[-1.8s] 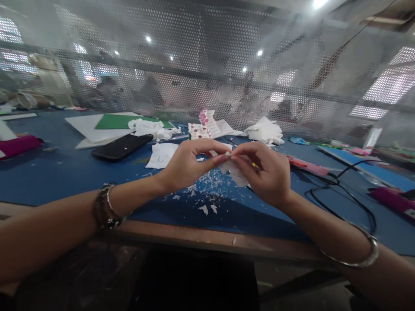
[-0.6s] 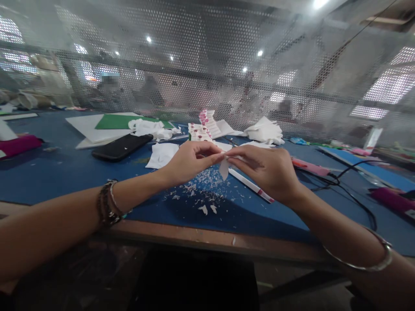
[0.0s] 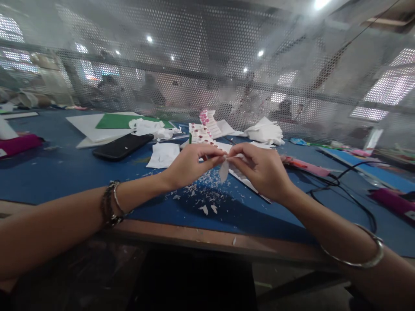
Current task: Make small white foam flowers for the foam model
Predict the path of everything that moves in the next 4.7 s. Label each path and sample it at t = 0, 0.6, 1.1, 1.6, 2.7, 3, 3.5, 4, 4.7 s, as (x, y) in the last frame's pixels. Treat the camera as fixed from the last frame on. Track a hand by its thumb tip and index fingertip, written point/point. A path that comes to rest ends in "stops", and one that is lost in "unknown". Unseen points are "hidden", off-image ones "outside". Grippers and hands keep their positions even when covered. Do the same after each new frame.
small white foam petal piece: (225, 167) (225, 167) (224, 167) (223, 170) (233, 165) (229, 164) stops
left hand: (224, 159)/(229, 160) (226, 160)/(228, 161) (225, 158)/(226, 161) (225, 162)/(224, 166) (223, 157)/(230, 156) (228, 154)/(228, 148) (226, 156)/(233, 155) (227, 159)/(232, 155) (225, 152)/(223, 151)

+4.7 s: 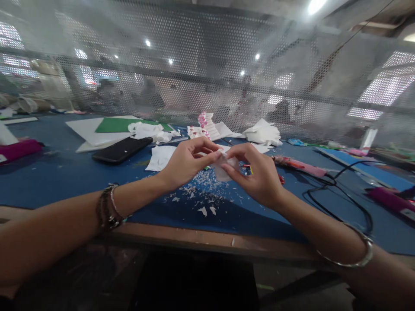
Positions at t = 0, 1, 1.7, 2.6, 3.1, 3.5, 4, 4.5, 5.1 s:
left hand: (222, 154)/(220, 153) (225, 159)/(223, 159) (223, 159)/(222, 161) (222, 156)/(220, 157) (223, 157)/(220, 157) (223, 155)/(220, 156) (222, 156)/(220, 157) (223, 159)/(221, 160) (224, 163)/(222, 162)
right hand: (224, 166)/(225, 160) (228, 161)/(222, 161) (228, 161)/(221, 159) (227, 160)/(224, 156) (231, 160)/(224, 158) (229, 156)/(223, 154) (226, 162)/(220, 158) stops

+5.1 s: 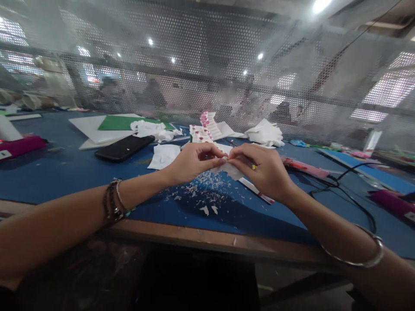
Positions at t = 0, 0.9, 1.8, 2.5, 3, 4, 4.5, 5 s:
left hand: (227, 163)/(225, 161) (228, 161)/(232, 159) (231, 157)/(229, 149) (229, 161)/(236, 156) (226, 156)/(234, 151) (225, 161)/(225, 160) stops
right hand: (230, 160)/(228, 162) (229, 159)/(233, 160) (232, 161)/(238, 158) (231, 158)/(235, 157) (233, 161)/(230, 155) (228, 165)/(223, 160) (228, 161)/(224, 156) (230, 162)/(222, 161)

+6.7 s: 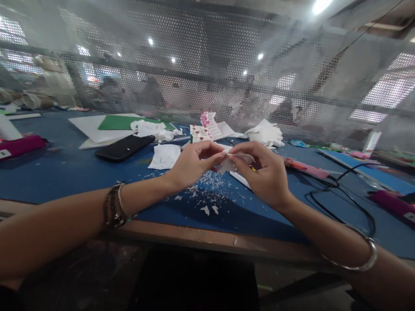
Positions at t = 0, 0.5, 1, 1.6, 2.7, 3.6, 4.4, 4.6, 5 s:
left hand: (229, 156)/(228, 158) (229, 158)/(228, 158) (228, 158)/(227, 158) (227, 161)/(227, 160) (228, 163)/(231, 163) (232, 162)/(234, 162) (231, 166)/(235, 158) (230, 164)/(234, 159) (230, 159)/(233, 153)
right hand: (234, 157)/(228, 155) (228, 163)/(223, 159) (233, 161)/(222, 160) (231, 160)/(228, 161) (229, 160)/(231, 162) (233, 161)/(239, 163) (230, 161)/(232, 165) (232, 162)/(230, 163) (235, 157)/(235, 158)

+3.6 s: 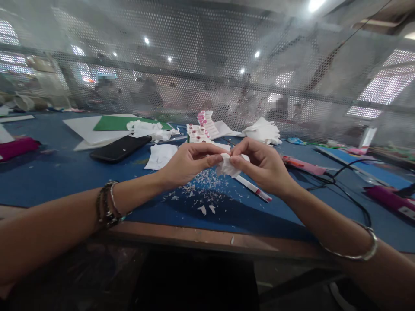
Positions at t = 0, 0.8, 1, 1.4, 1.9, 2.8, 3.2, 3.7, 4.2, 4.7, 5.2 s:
small white foam petal piece: (229, 164) (229, 161) (227, 162) (226, 160) (225, 160) (229, 153) (226, 159) (225, 161) (223, 163) stops
left hand: (228, 160)/(230, 160) (227, 164)/(231, 156) (227, 162)/(230, 158) (227, 158)/(229, 151) (227, 157)/(232, 153) (220, 150)/(223, 148) (223, 155)/(228, 153) stops
right hand: (229, 160)/(235, 161) (227, 160)/(229, 163) (228, 161)/(226, 162) (231, 155)/(232, 156) (226, 158)/(226, 154) (242, 147)/(239, 140) (223, 160)/(221, 156) (227, 162)/(223, 163) (234, 159)/(223, 159) (228, 161)/(219, 159) (232, 164)/(222, 159)

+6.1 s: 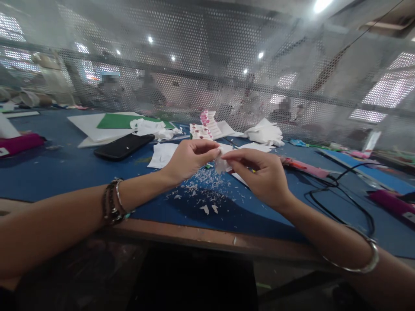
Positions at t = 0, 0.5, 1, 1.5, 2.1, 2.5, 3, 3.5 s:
small white foam petal piece: (222, 162) (222, 155) (221, 159) (221, 160) (224, 164) (225, 163) (226, 163) (230, 160)
left hand: (220, 152)/(224, 151) (218, 152)/(221, 150) (221, 154)/(224, 152) (222, 156)/(224, 155) (227, 159)/(229, 160) (227, 156)/(233, 153) (226, 154)/(232, 157) (232, 161)/(235, 154)
right hand: (230, 160)/(220, 158) (233, 157)/(223, 151) (229, 160)/(222, 155) (230, 159)/(224, 156) (232, 156)/(231, 161) (233, 158)/(235, 162) (234, 158)/(234, 162) (235, 160)/(235, 166)

